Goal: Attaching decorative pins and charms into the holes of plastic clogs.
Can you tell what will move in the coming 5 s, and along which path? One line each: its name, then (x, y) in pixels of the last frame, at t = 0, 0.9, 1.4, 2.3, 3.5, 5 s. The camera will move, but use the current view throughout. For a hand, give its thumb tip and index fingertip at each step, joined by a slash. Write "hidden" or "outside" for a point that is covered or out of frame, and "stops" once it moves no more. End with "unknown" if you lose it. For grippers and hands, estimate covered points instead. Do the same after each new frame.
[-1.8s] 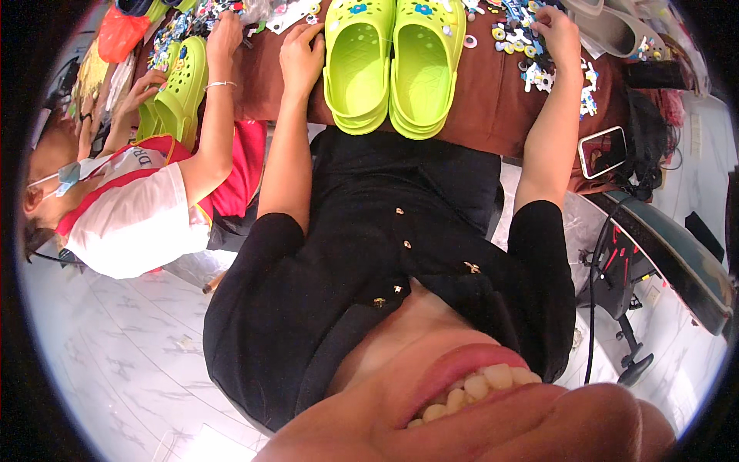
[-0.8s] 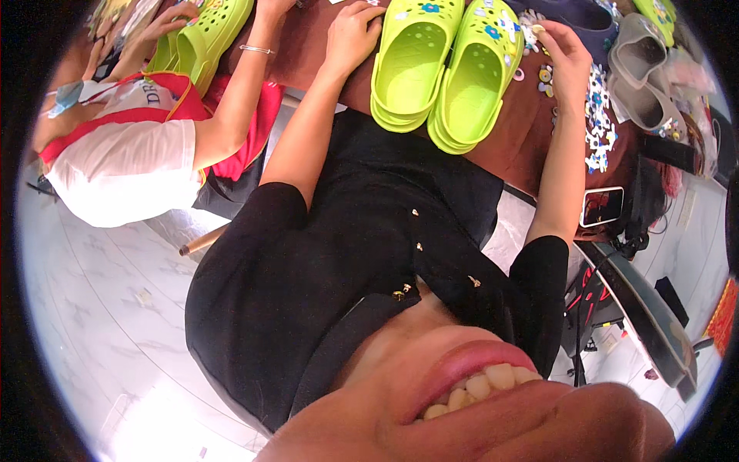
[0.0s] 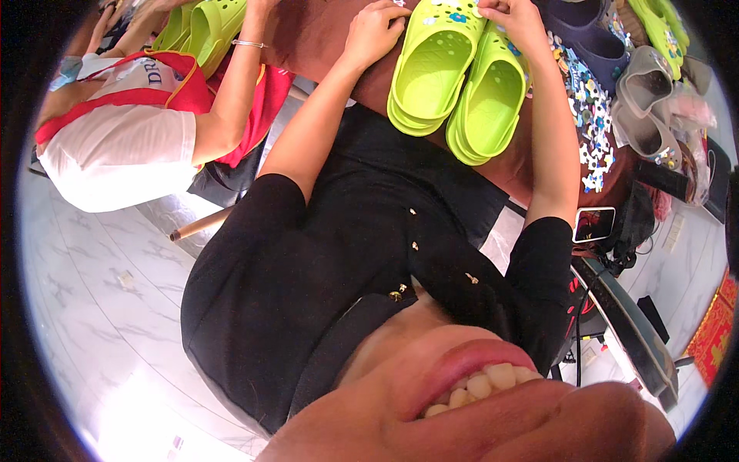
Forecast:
stack of lime green clogs with charms: (434, 64) (440, 63) (435, 58) (437, 62) (444, 62) (459, 60)
left hand: (402, 20)/(407, 12) (412, 19)/(411, 10) (414, 19)/(403, 20) (423, 22)/(418, 8) (414, 21)/(411, 5) (413, 17)/outside
right hand: (485, 15)/(486, 12) (490, 29)/(484, 14) (483, 18)/(486, 14) (491, 32)/(478, 15) (495, 30)/(478, 24) (579, 73)/(583, 63)

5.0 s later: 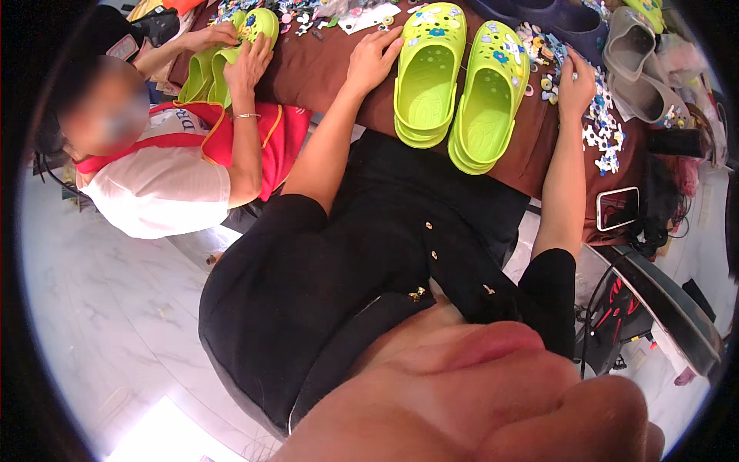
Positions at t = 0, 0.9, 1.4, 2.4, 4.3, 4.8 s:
stack of lime green clogs with charms: (428, 74) (428, 74) (438, 52) outside (654, 35) (654, 35)
stack of lime green clogs with charms: (491, 96) (491, 96) (490, 88) outside hidden hidden
left hand: (403, 43)/(401, 27) (462, 115)/(469, 88) (480, 91)/(465, 82) unknown
right hand: (567, 57)/(567, 46) (577, 62)/(577, 55) (575, 65)/(573, 58) (552, 56)/(552, 50) unknown

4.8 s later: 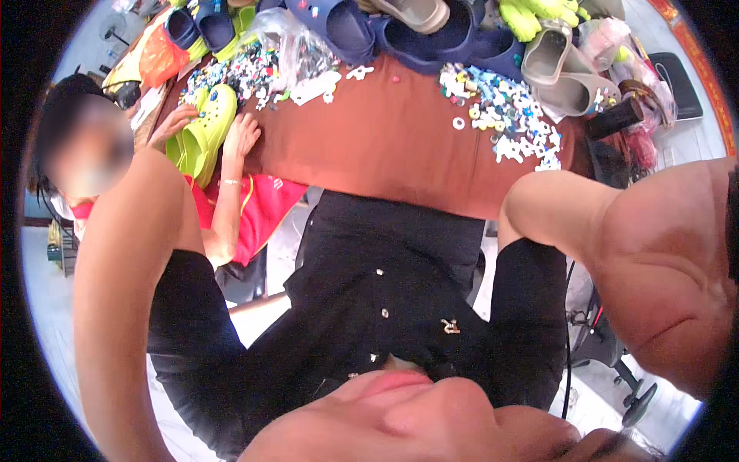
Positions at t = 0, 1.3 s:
left hand: (309, 79)/(310, 68) (311, 18)/outside

